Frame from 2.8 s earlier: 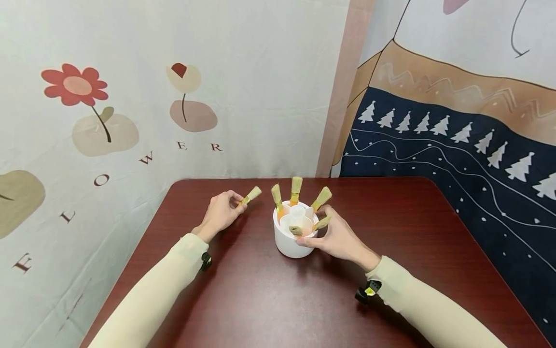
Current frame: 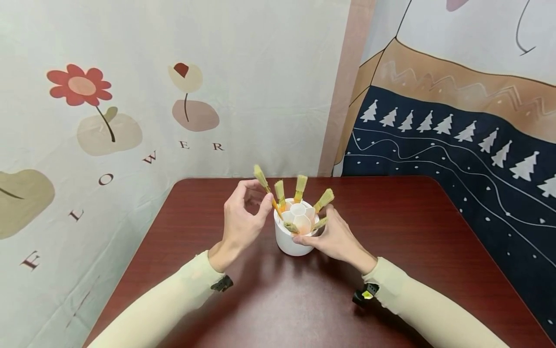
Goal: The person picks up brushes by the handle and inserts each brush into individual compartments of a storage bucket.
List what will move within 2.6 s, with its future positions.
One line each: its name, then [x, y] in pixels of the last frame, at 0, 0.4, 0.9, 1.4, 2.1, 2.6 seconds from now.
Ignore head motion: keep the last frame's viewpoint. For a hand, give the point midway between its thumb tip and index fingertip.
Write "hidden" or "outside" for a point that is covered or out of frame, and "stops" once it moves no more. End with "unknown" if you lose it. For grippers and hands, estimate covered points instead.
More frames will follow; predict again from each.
small brush with orange handle and pale bristles: [270, 194] [274, 198] [275, 202] [275, 204] [276, 209] [277, 211]
left hand: [260, 191] [265, 197] [267, 204] [268, 208] [269, 214] [269, 217]

